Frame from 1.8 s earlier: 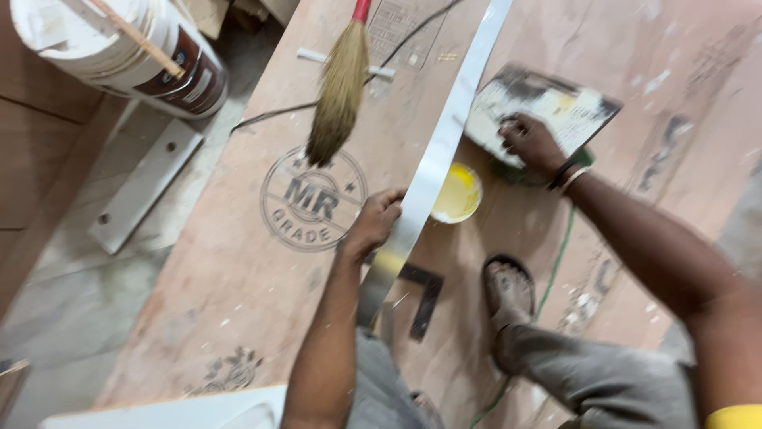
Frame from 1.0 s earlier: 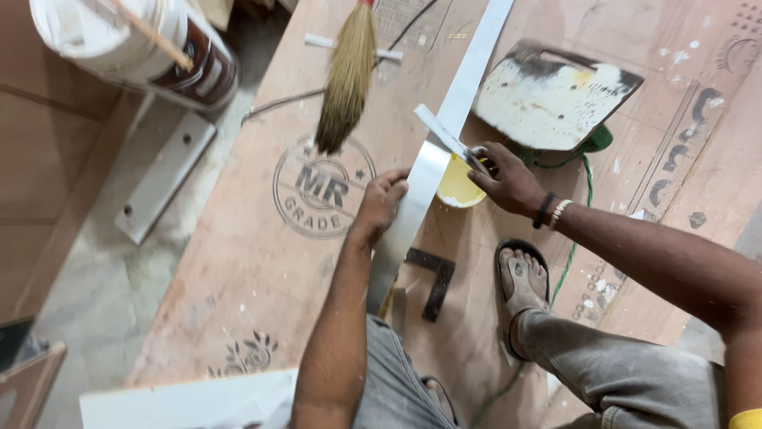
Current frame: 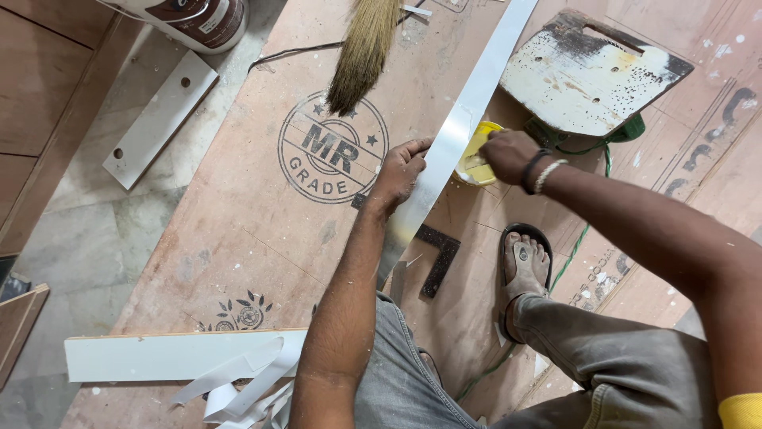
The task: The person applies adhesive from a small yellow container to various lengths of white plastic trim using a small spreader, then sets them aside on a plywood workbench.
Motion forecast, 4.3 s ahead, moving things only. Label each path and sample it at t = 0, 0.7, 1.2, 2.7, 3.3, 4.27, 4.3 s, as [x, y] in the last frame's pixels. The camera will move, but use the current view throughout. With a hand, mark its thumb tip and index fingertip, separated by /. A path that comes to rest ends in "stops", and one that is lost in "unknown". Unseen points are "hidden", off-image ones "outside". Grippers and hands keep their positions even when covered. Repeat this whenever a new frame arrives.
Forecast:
long white plastic trim strip: [452, 138] [431, 160] [440, 134] [459, 75] [468, 95] [473, 89] [472, 87]
small white spreader: [475, 160] [516, 168] [511, 141] [471, 134] [509, 76] [508, 95] [504, 82]
left hand: [424, 164]/[438, 144] [412, 164]/[424, 146] [413, 152]/[424, 137] [419, 122]/[432, 108] [431, 139]/[440, 130] [433, 126]/[447, 118] [433, 127]/[448, 119]
right hand: [486, 156]/[485, 158] [544, 192]/[537, 183] [545, 165]/[525, 186] [504, 154]/[502, 135] [534, 102]/[527, 104] [524, 130]/[522, 123] [526, 120]/[523, 115]

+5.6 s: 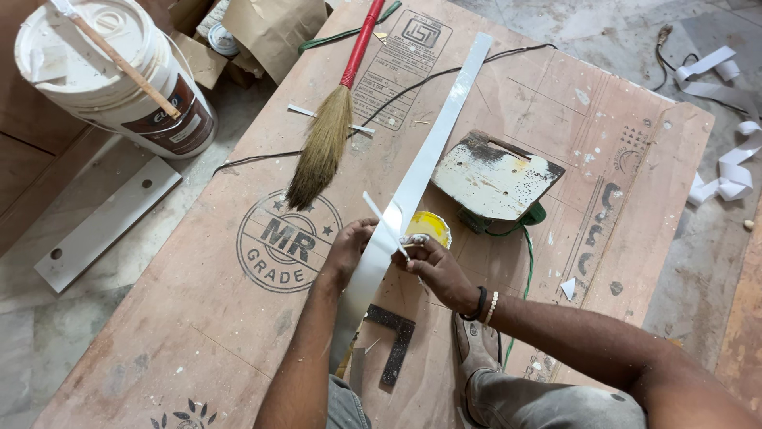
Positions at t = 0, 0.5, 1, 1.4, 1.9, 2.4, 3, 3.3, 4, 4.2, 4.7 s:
long white plastic trim strip: [402, 205] [402, 194] [406, 189] [405, 201] [409, 197] [402, 200] [407, 192] [405, 200] [408, 194] [412, 191] [413, 188]
small white spreader: [386, 225] [403, 193] [441, 169] [438, 174] [410, 192] [430, 235] [406, 203] [418, 239] [405, 209] [409, 224] [439, 191]
left hand: [372, 229]/[382, 226] [370, 242]/[377, 237] [368, 232]/[381, 235] [370, 245]/[385, 237] [372, 243]/[386, 235] [369, 237]/[385, 230] [373, 237]/[386, 229] [371, 238]/[384, 231] [378, 233]/[388, 231] [378, 231]/[389, 229] [376, 226]/[389, 227]
right hand: [410, 264]/[405, 248] [425, 226]/[420, 212] [462, 199]/[456, 192] [463, 196]/[455, 195] [440, 214]/[432, 210] [458, 266]/[458, 257] [437, 225]/[431, 224] [438, 276]/[444, 265] [433, 235]/[431, 234] [427, 262]/[433, 249] [461, 221]/[459, 215]

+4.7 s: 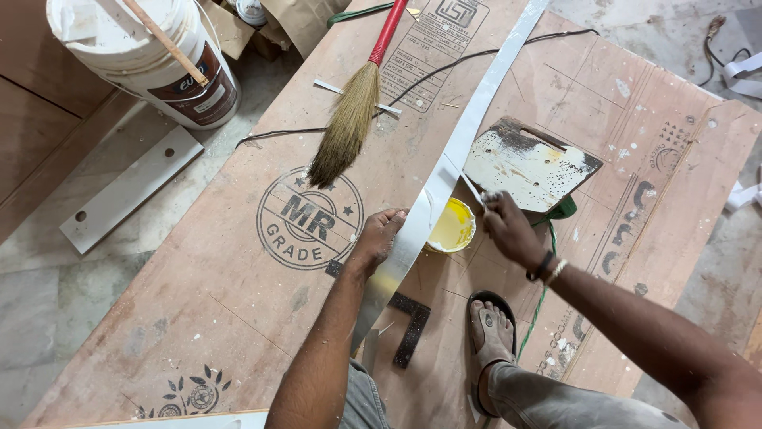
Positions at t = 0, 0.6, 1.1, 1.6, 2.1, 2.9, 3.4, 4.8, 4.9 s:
long white plastic trim strip: [443, 178] [441, 177] [443, 178] [440, 176] [439, 171] [439, 174] [439, 177] [421, 201] [420, 200]
small white spreader: [468, 182] [442, 224] [424, 223] [426, 207] [438, 180] [429, 205] [455, 184] [404, 224] [415, 244]
left hand: [404, 214]/[416, 216] [398, 214]/[414, 212] [396, 217]/[414, 214] [385, 246]/[386, 243] [393, 234]/[400, 230] [397, 230]/[404, 229] [394, 228]/[403, 226] [344, 202]/[399, 219] [335, 200]/[397, 213]
right hand: [490, 214]/[487, 208] [462, 260]/[467, 243] [447, 251]/[435, 237] [445, 234]/[434, 222] [465, 214]/[457, 206] [452, 245]/[455, 238] [476, 212]/[470, 207] [424, 270]/[435, 253] [432, 286]/[442, 269]

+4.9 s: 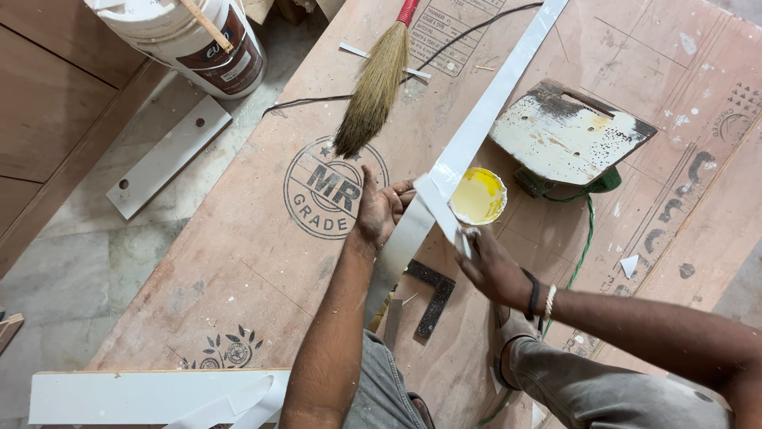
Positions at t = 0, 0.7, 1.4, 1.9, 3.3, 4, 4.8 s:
long white plastic trim strip: [450, 168] [469, 160] [446, 148] [450, 157] [455, 155] stops
small white spreader: [443, 214] [425, 201] [525, 178] [480, 190] [504, 162] [496, 155] [465, 131]
left hand: [361, 167]/[425, 182] [398, 180]/[432, 194] [425, 216]/[406, 185] [435, 219]/[411, 182] [440, 218]/[418, 182] [441, 213]/[422, 178] [451, 208]/[432, 171]
right hand: [459, 258]/[470, 240] [446, 240]/[446, 224] [563, 183]/[559, 174] [484, 203]/[483, 204] [528, 184]/[515, 199] [522, 182]/[527, 175] [496, 154]/[495, 155]

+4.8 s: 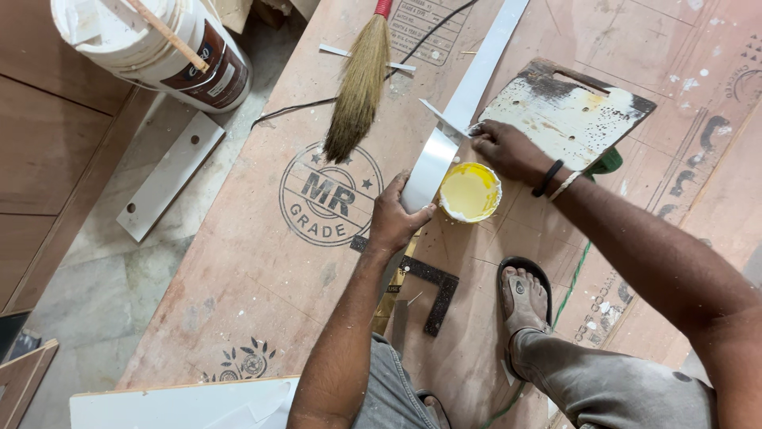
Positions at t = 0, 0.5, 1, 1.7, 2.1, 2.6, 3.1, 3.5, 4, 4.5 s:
long white plastic trim strip: [441, 145] [459, 102] [470, 95] [462, 103] [463, 112] [454, 111] [431, 116] [427, 126] [434, 107] [455, 94]
small white spreader: [446, 120] [482, 105] [448, 112] [474, 99] [449, 140] [431, 136] [452, 107] [444, 111] [431, 164] [447, 107]
left hand: [436, 205]/[414, 168] [431, 196]/[413, 162] [437, 190]/[419, 158] [439, 186]/[423, 156] [438, 190]/[420, 158] [409, 176]/[403, 146] [406, 207]/[388, 175] [415, 204]/[390, 168] [415, 191]/[397, 160] [430, 185]/[410, 150]
right hand: [481, 141]/[480, 142] [503, 143]/[506, 137] [482, 147]/[480, 135] [499, 115]/[494, 115] [471, 183]/[474, 168] [447, 180]/[442, 163] [477, 136]/[471, 129] [473, 127]/[470, 131] [463, 184]/[463, 177] [475, 130]/[471, 129]

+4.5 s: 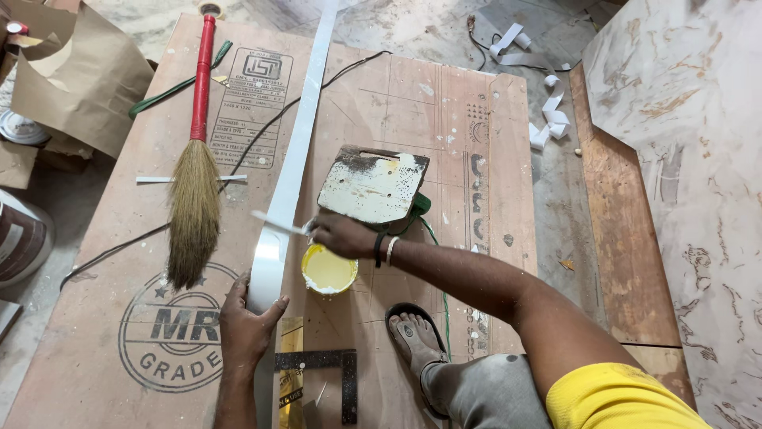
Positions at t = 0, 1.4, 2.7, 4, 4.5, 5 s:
long white plastic trim strip: [281, 212] [273, 251] [283, 244] [275, 252] [279, 265] [278, 272]
small white spreader: [281, 223] [261, 264] [312, 219] [268, 276] [320, 298] [272, 267]
left hand: [286, 299]/[256, 272] [287, 303]/[256, 284] [297, 317]/[260, 289] [296, 318]/[266, 291] [292, 334]/[264, 306] [289, 345]/[263, 317]
right hand: [312, 234]/[310, 234] [302, 285]/[303, 274] [339, 228]/[335, 232] [310, 287]/[309, 285] [356, 315]/[356, 310] [318, 289]/[312, 281]

